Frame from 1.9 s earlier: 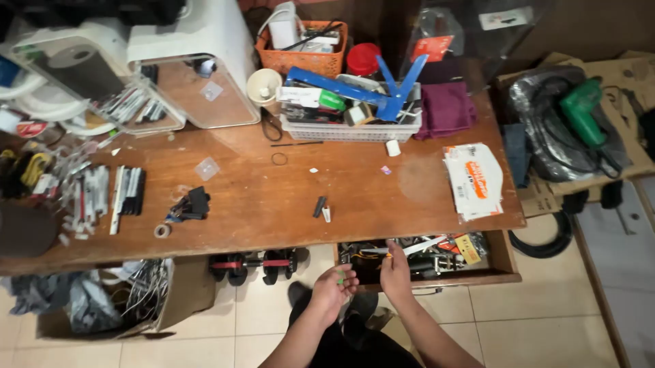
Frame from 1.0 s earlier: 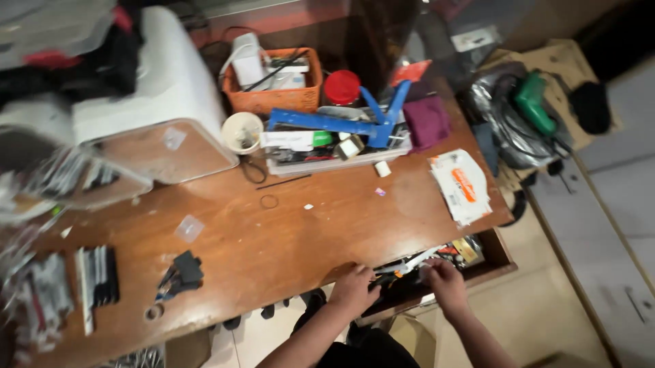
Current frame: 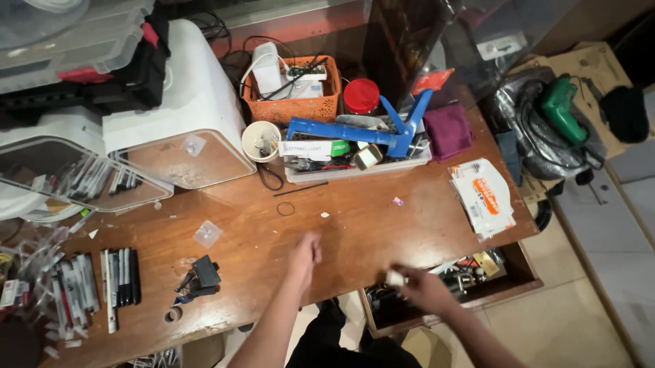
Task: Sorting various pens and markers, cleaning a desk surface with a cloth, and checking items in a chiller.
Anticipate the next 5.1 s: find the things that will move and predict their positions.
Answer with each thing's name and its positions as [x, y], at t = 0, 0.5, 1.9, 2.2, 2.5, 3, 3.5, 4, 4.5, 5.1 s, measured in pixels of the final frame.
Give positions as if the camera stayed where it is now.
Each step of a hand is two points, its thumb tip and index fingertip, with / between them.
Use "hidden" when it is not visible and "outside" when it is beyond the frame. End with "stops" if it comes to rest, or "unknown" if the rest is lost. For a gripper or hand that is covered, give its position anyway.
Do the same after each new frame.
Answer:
white and orange packet: [483, 198] [483, 198] [483, 198] [483, 198] [483, 198] [483, 198] [483, 198] [483, 198] [472, 197] [449, 280]
small pink wrapper: [398, 201] [398, 201] [398, 201] [398, 201] [403, 212] [411, 231] [421, 252] [385, 255] [397, 271] [399, 287]
left hand: [314, 235]/[315, 243] [377, 279]/[386, 280] [320, 233]/[324, 235] [349, 235]/[353, 239] [347, 234]/[348, 244] [367, 228]/[378, 230] [419, 241]/[423, 251] [380, 244]/[386, 253] [392, 259]/[398, 269] [395, 274]/[401, 283]
right hand: [396, 286]/[396, 269] [412, 298]/[404, 275] [330, 241]/[334, 235] [361, 246]/[359, 239] [393, 205]/[396, 193] [399, 244]/[391, 238] [478, 312]/[459, 308] [525, 269]/[543, 272] [474, 207]/[492, 187] [481, 285]/[457, 269]

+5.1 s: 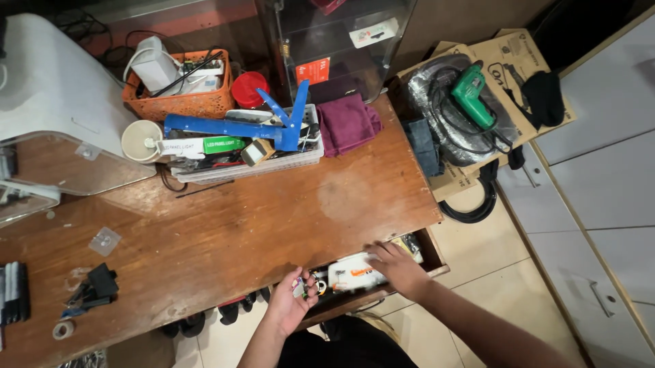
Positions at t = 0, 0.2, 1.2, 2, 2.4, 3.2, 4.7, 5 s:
white and orange packet: [358, 272] [365, 270] [371, 260] hidden hidden hidden hidden hidden
wooden desk drawer: [368, 283] [368, 283] [374, 263] hidden hidden hidden hidden hidden
flat dark rectangular piece: [102, 280] [102, 280] [102, 280] [102, 280] [102, 280] [112, 277] [21, 355] [15, 361]
left hand: [298, 269]/[303, 278] [296, 273]/[301, 282] [295, 268]/[300, 278] outside outside outside [53, 328]/[61, 322] [16, 347]/[35, 335]
right hand: [389, 274]/[367, 260] [392, 270]/[385, 256] [369, 291]/[364, 276] [268, 303]/[264, 297] outside/[192, 367] [135, 277]/[131, 273] [14, 363]/[12, 356] [59, 305]/[45, 295]

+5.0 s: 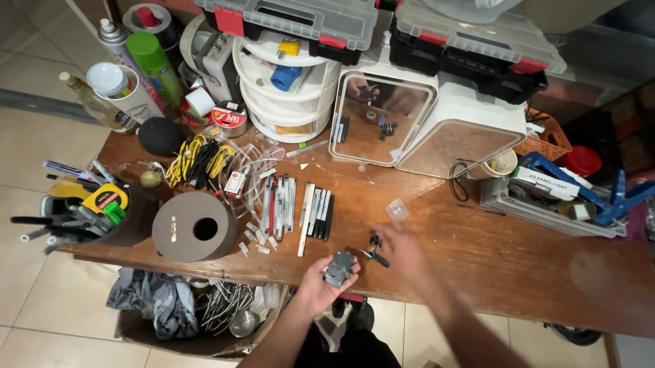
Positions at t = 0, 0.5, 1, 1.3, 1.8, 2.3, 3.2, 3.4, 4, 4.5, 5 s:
flat dark rectangular piece: [339, 269] [320, 283] [359, 271] [355, 267] [363, 271] [416, 280] [374, 302] [356, 308] [345, 290] [336, 285] [315, 293]
short black pen-like tool: hidden hidden hidden [374, 241] [430, 243] [547, 209] hidden hidden hidden hidden hidden
clear square adhesive hook: [397, 211] [397, 211] [397, 211] [397, 211] [397, 211] [397, 211] [397, 211] [391, 212] [463, 236] [334, 285] [314, 293]
left hand: [329, 256]/[349, 255] [312, 266]/[331, 276] [349, 254]/[365, 260] [345, 251]/[361, 257] [353, 256]/[368, 260] [405, 263]/[418, 270] [359, 287]/[378, 288] [339, 295]/[356, 293] [334, 274]/[351, 276] [322, 272]/[342, 272] [302, 281]/[322, 280]
right hand: [384, 241]/[374, 228] [384, 237]/[379, 233] [381, 259]/[380, 249] [373, 254]/[375, 246] [429, 246]/[431, 241] [554, 214]/[556, 208] [412, 223]/[417, 206] [390, 213]/[391, 203] [472, 236]/[459, 227] [368, 282]/[365, 274] [348, 274]/[345, 262]

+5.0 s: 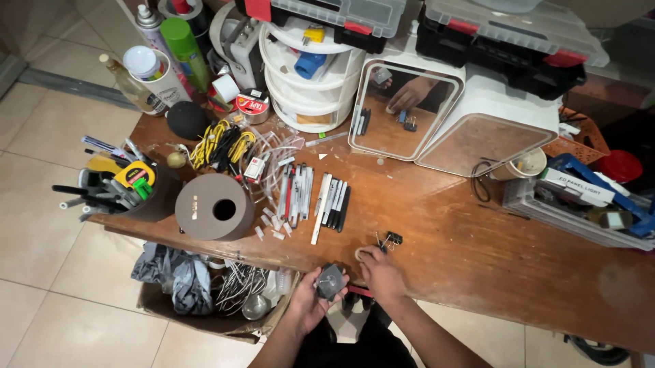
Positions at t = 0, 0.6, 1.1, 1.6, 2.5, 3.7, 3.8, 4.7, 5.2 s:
flat dark rectangular piece: [329, 281] [339, 263] [342, 267] [363, 270] [363, 272] hidden hidden hidden hidden
clear square adhesive hook: [327, 281] [335, 273] [342, 267] [364, 270] hidden hidden hidden hidden hidden
small beige tape roll: [360, 254] [330, 279] [331, 279] [351, 281] [357, 282] hidden hidden hidden hidden
blue binder clip with dark strip: [383, 251] [383, 251] [382, 256] [395, 264] hidden [339, 310] [332, 328] outside hidden
black binder clip: [393, 238] [393, 238] [393, 238] [393, 238] [393, 238] [334, 294] [323, 310] outside [84, 311]
left hand: [317, 268]/[336, 269] [327, 256]/[347, 257] [330, 256]/[348, 253] [352, 257]/[370, 258] [357, 257]/[374, 259] [332, 278]/[346, 275] [320, 295]/[336, 292] outside [52, 320]/[71, 307]
right hand: [362, 265]/[360, 254] [337, 292]/[340, 273] [386, 269]/[389, 262] [402, 282]/[404, 269] [375, 275]/[377, 259] [341, 307]/[333, 290] [333, 325]/[323, 309] outside [76, 300]/[70, 302]

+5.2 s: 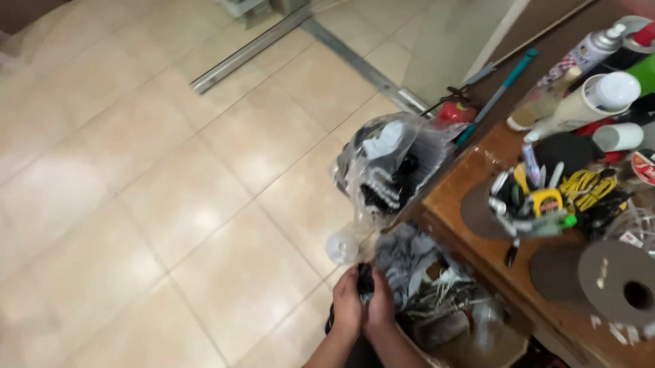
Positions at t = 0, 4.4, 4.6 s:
right hand: [377, 267]/[366, 263] outside outside

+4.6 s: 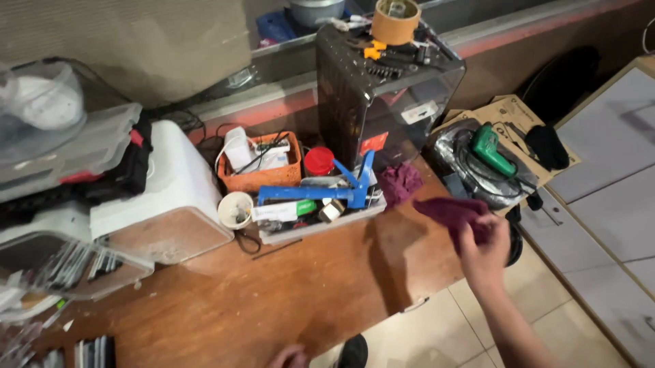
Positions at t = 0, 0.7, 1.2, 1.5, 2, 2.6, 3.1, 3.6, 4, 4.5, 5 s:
purple cloth: [456, 216] [241, 367] outside [137, 363] [168, 335] [229, 297] [239, 323] [229, 351] [284, 328] [352, 297] [297, 319]
long thin black rod: [276, 249] [276, 249] [276, 249] [276, 249] [276, 249] [276, 249] [276, 249] [276, 249] [276, 249] [276, 249] [244, 275]
left hand: [307, 353]/[307, 342] outside/[227, 360] outside outside outside outside outside outside outside/[170, 367] [274, 317]/[266, 306] [250, 289]/[246, 290]
right hand: [459, 226]/[474, 222] [236, 330]/[232, 313] outside/[177, 366] outside/[131, 343] [164, 343]/[147, 324] [227, 293]/[221, 274] [244, 315]/[237, 295] outside/[229, 350] [284, 347]/[280, 326] [356, 311]/[347, 297] [291, 329]/[278, 313]

